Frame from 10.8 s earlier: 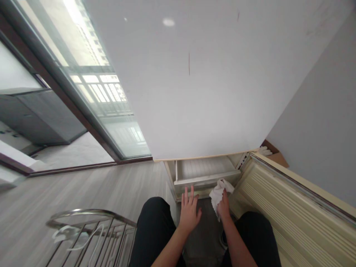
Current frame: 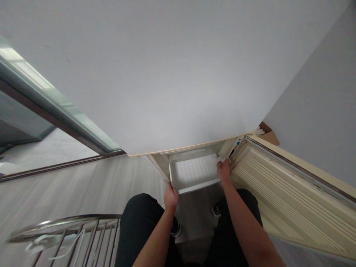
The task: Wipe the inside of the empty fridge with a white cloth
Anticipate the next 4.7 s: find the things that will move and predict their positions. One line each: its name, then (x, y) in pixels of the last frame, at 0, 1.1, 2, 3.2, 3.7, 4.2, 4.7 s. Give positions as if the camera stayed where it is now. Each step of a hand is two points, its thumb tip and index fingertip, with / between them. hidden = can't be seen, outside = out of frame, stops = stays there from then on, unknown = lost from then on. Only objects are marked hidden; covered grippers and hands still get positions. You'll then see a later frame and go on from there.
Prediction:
white cloth: (221, 159) (195, 175) (161, 179) hidden (167, 195) (188, 198) (184, 199)
left hand: (172, 188)/(171, 182) (173, 187)/(173, 182) (162, 183)/(162, 182) (175, 175)/(175, 176) (172, 196)/(169, 195) (183, 190)/(183, 187) (182, 193)/(178, 190)
right hand: (221, 161)/(221, 158) (200, 177)/(195, 175) (186, 186)/(185, 178) (196, 206)/(199, 180) stops

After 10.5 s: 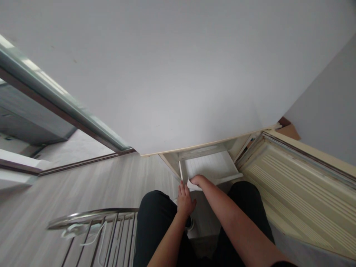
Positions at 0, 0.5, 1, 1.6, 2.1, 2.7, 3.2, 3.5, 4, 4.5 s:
white cloth: hidden (225, 180) (236, 156) (227, 157) (233, 168) (198, 181) (232, 176) (226, 178) (214, 182) (209, 167)
white plastic fridge drawer: (209, 169) (207, 170) (208, 170) (207, 170) (207, 170) (208, 169) (206, 170) (205, 170) (207, 169) (204, 164)
left hand: (192, 200)/(186, 185) (192, 199)/(187, 184) (192, 199)/(187, 184) (192, 199)/(187, 185) (194, 198)/(187, 184) (194, 198)/(188, 184) (195, 192)/(189, 185) (194, 194)/(189, 185) (194, 194)/(188, 182) (200, 201)/(192, 184)

